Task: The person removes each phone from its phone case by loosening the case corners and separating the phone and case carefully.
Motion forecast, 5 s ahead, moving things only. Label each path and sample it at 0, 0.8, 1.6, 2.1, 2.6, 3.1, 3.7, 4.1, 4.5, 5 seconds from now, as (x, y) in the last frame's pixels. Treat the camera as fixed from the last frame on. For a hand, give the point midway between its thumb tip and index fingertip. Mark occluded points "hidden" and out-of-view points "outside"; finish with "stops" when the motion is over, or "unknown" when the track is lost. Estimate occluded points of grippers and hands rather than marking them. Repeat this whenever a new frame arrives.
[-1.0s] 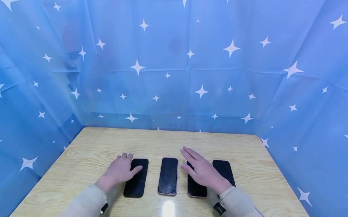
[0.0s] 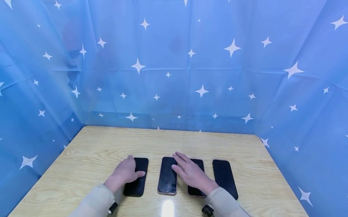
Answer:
black smartphone: (136, 177) (143, 169) (167, 160) (172, 156) (173, 156) (175, 156) (174, 156) (170, 152) (165, 146) (163, 143)
black phone case: (136, 177) (143, 169) (167, 160) (172, 156) (173, 156) (175, 156) (174, 156) (170, 152) (165, 146) (163, 143)
left hand: (141, 166) (146, 160) (168, 152) (172, 155) (173, 164) (174, 163) (173, 162) (169, 159) (164, 153) (163, 150)
right hand: (177, 160) (177, 155) (182, 149) (187, 144) (186, 141) (192, 142) (192, 142) (185, 140) (180, 150) (175, 154)

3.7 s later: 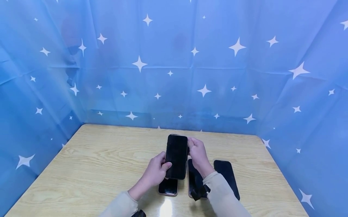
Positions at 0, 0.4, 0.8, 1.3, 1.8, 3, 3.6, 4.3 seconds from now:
black smartphone: (176, 157) (172, 153) (167, 146) stops
black phone case: (176, 157) (172, 153) (167, 146) (164, 143) (165, 143) (165, 144) (165, 144) (161, 144)
left hand: (175, 163) (171, 160) (165, 153) (164, 151) (165, 149) (165, 151) stops
right hand: (194, 142) (187, 140) (181, 150) (177, 154) (180, 154) (181, 155) (179, 155) (176, 159)

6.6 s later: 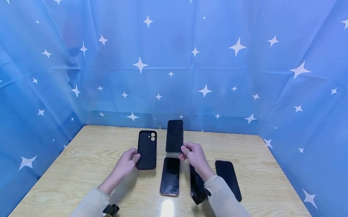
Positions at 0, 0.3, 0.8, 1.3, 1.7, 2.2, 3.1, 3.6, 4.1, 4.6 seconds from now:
black smartphone: (175, 136) (174, 138) (170, 140) (169, 140) (168, 140) stops
black phone case: (147, 150) (146, 152) (146, 153) (145, 154) (145, 155) (144, 155) (143, 157) (142, 162) (142, 169) (143, 171)
left hand: (144, 156) (143, 158) (144, 159) (143, 160) (143, 161) (142, 161) (140, 163) (139, 168) (139, 174) (140, 174)
right hand: (185, 149) (184, 149) (179, 149) (178, 148) (177, 146) (175, 147) (176, 148) (179, 149) (183, 148) (183, 149)

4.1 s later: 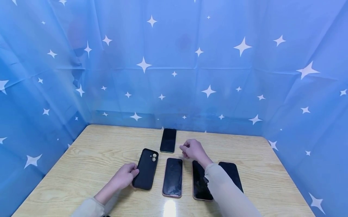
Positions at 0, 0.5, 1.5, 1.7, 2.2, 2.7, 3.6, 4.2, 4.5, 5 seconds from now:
black smartphone: (173, 177) (173, 177) (173, 177) (173, 177) (173, 177) (173, 177) (174, 177) (175, 176) (177, 176) (175, 165)
pink phone case: (173, 178) (173, 178) (173, 178) (173, 178) (173, 178) (173, 178) (174, 178) (175, 177) (176, 176) (175, 165)
left hand: (142, 174) (143, 175) (142, 175) (147, 172) (163, 172) (173, 173) (177, 177) (177, 178) (177, 174) (174, 166)
right hand: (186, 149) (186, 150) (188, 152) (188, 152) (191, 149) (192, 151) (190, 156) (191, 155) (192, 154) (191, 149)

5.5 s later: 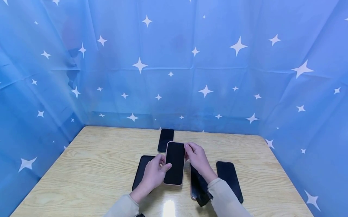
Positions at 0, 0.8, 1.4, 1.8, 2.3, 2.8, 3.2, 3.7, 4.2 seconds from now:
black smartphone: (175, 163) (176, 158) (176, 158) (176, 158) (177, 159) (174, 156) (171, 151) (167, 145) (168, 145)
pink phone case: (175, 163) (176, 158) (176, 158) (176, 158) (176, 159) (174, 156) (171, 151) (167, 145) (168, 145)
left hand: (173, 165) (177, 168) (177, 169) (177, 168) (177, 168) (174, 164) (172, 159) (170, 154) (169, 155)
right hand: (188, 147) (188, 142) (191, 144) (193, 144) (189, 142) (188, 142) (184, 149) (180, 156) (181, 156)

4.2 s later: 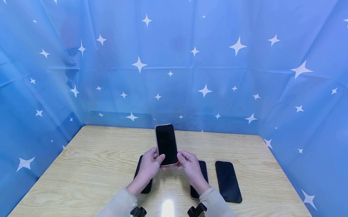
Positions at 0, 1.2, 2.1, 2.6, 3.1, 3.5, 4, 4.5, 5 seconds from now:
black smartphone: (167, 145) (167, 145) (169, 146) (170, 147) (169, 145) (171, 144) (172, 144) (177, 142) (182, 139)
right hand: (180, 155) (181, 157) (182, 159) (180, 165) (180, 164) (182, 161) (184, 159) (189, 157) (193, 153)

